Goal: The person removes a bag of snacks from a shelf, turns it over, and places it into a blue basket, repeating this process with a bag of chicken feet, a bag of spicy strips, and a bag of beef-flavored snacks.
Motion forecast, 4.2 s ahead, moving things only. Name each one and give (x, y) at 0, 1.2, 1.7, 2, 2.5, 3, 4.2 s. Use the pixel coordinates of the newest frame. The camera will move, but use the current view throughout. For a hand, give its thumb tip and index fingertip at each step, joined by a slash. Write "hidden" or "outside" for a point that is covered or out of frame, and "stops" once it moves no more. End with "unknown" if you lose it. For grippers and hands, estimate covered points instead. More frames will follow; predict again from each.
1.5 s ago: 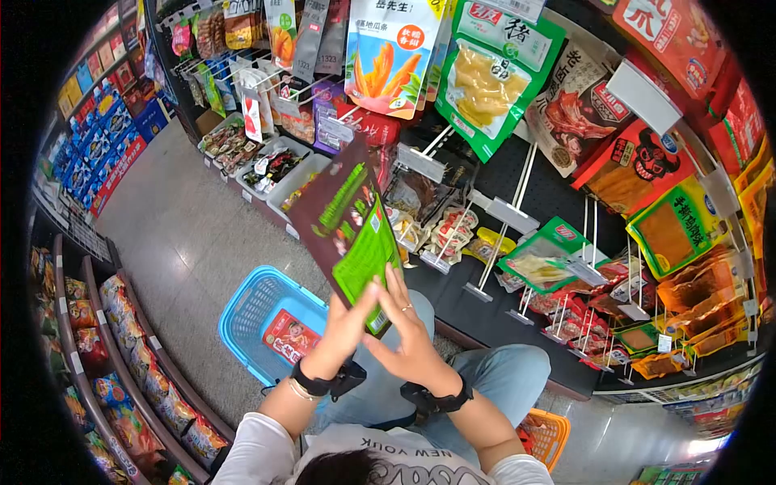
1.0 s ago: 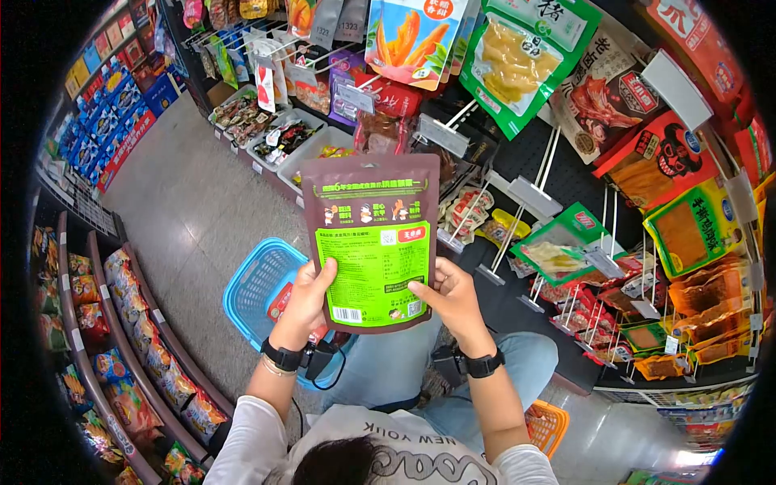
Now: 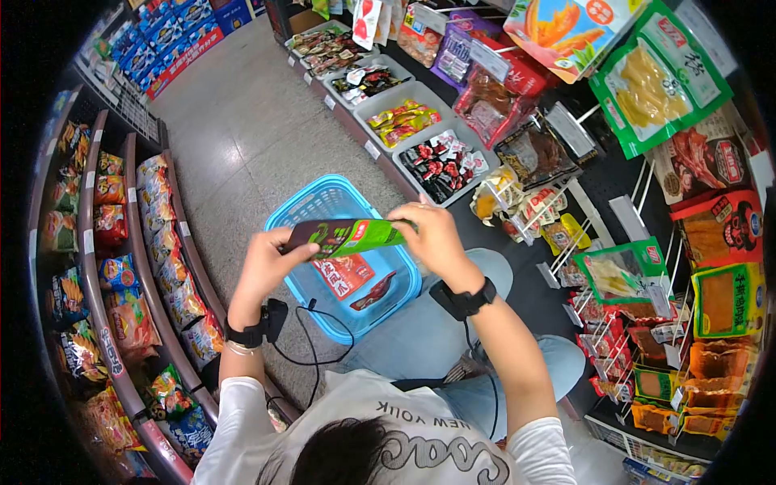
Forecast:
brown and green chicken feet pouch: (346, 236) (367, 244) (373, 245) (368, 247) hidden hidden hidden
left hand: (312, 250)/(308, 242) (365, 247)/(370, 249) (369, 238)/(370, 246) (368, 242)/(368, 247) (400, 185)/(395, 175) (706, 41)/(689, 30) unknown
right hand: (398, 224)/(394, 217) (364, 263)/(364, 256) (361, 261)/(369, 253) (372, 251)/(374, 244) (427, 202)/(427, 195) unknown

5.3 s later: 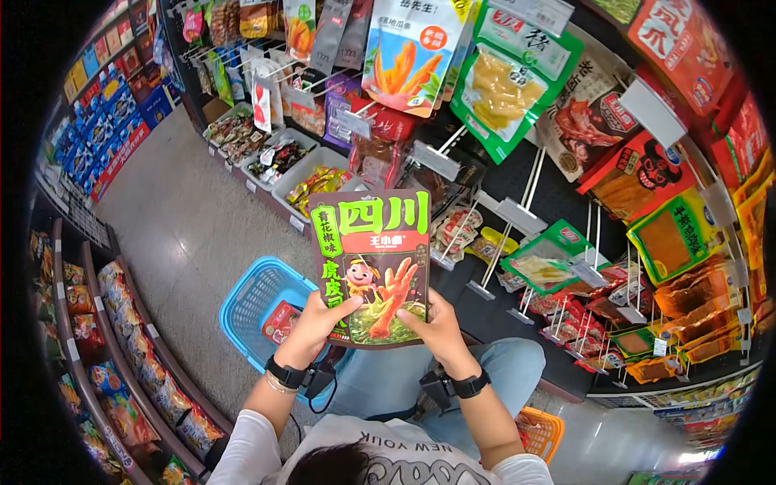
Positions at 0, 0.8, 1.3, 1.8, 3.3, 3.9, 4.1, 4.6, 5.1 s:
brown and green chicken feet pouch: (373, 267) (315, 248) (325, 265) (310, 276) (292, 316) (303, 308) (304, 303) (316, 318) (316, 318)
left hand: (361, 299)/(362, 283) (351, 293)/(340, 264) (300, 289)/(315, 282) (288, 295)/(286, 281) (297, 323)/(303, 322) (310, 307)/(317, 315) (307, 306)/(317, 311) (301, 277)/(294, 269) (431, 142)/(420, 102)
right hand: (400, 313)/(402, 292) (340, 324)/(340, 272) (370, 278)/(373, 258) (358, 288)/(359, 282) (297, 334)/(299, 325) (306, 325)/(309, 320) (309, 320)/(312, 315) (313, 274)/(312, 270) (483, 177)/(486, 154)

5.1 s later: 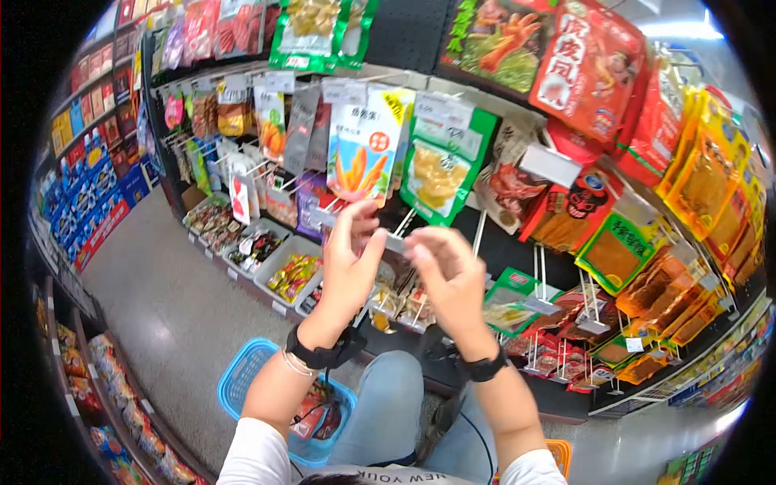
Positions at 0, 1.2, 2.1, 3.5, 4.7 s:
brown and green chicken feet pouch: (500, 39) (511, 20) (497, 20) (400, 315) (339, 334)
left hand: (383, 233)/(372, 206) (468, 29)/(456, 28) (438, 6)/(447, 15) (377, 338)/(365, 316) (328, 352)/(329, 342)
right hand: (417, 251)/(417, 236) (533, 65)/(549, 58) (543, 62)/(546, 39) (402, 349)/(406, 338) (381, 348)/(382, 333)

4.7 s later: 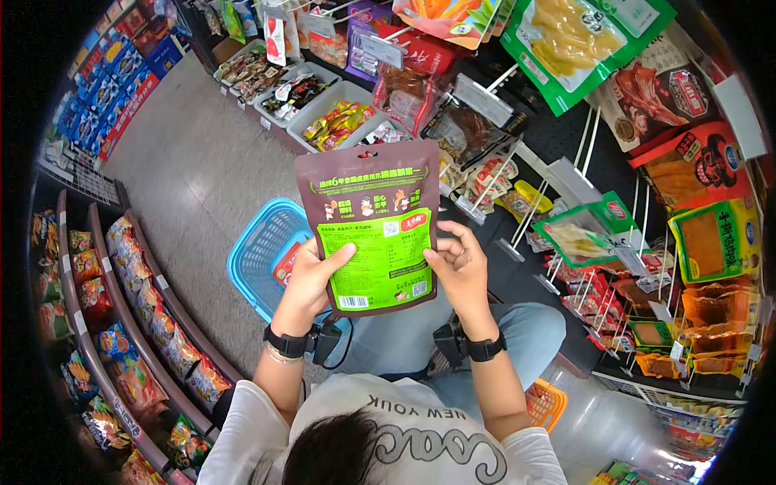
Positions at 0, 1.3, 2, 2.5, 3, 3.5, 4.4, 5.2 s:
brown and green chicken feet pouch: (372, 227) (297, 291) (315, 265) (326, 266) stops
left hand: (353, 249)/(357, 231) (290, 286)/(292, 290) (320, 268)/(322, 275) (309, 252)/(298, 244) (504, 198)/(498, 148) unknown
right hand: (428, 252)/(435, 230) (300, 291)/(302, 281) (319, 278)/(324, 274) (321, 251)/(320, 245) (534, 224)/(537, 202) unknown

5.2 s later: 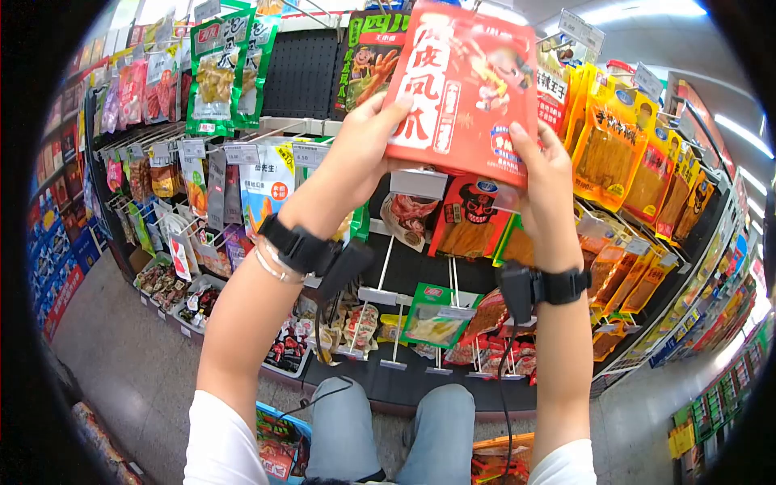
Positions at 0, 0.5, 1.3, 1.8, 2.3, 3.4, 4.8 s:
red chicken feet pouch: (463, 93) (377, 285) (350, 332) (294, 351) (297, 360) (225, 436) (275, 445)
red chicken feet pouch: (275, 458) (275, 458) (275, 458) (275, 458) (275, 458) (275, 458) (258, 449)
left hand: (410, 100)/(421, 99) (359, 328)/(352, 302) (359, 382)/(321, 344) (291, 371)/(294, 365) (287, 375)/(288, 371) (216, 452)/(216, 449) (238, 440)/(233, 438)
right hand: (515, 127)/(515, 116) (415, 335)/(415, 312) (362, 371)/(367, 359) (331, 385)/(328, 362) (341, 372)/(341, 364) (251, 435)/(248, 425) (276, 445)/(279, 444)

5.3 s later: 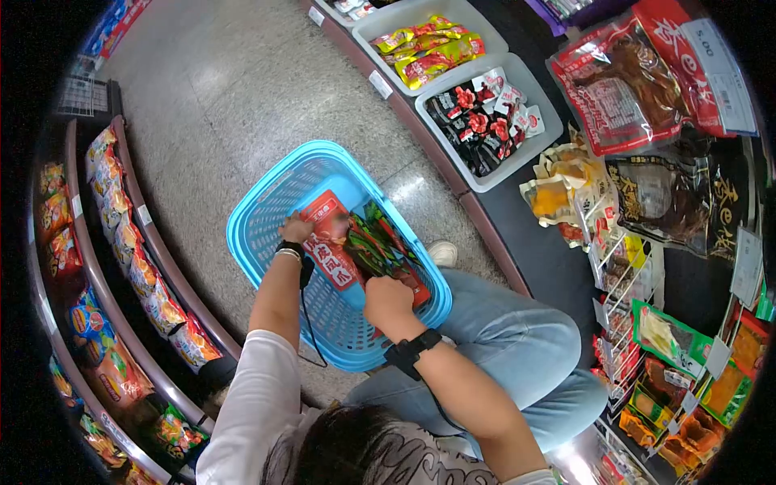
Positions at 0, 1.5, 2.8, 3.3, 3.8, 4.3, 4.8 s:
red chicken feet pouch: (378, 297) (368, 285) (405, 375) hidden hidden hidden hidden
red chicken feet pouch: (330, 240) (361, 306) (361, 317) hidden hidden hidden hidden
left hand: (313, 223)/(300, 215) (364, 301)/(358, 301) (352, 289)/(322, 265) (674, 457)/(685, 439) unknown
right hand: (375, 303)/(375, 298) (376, 295)/(377, 290) (444, 337)/(443, 324) (686, 473)/(693, 463) unknown

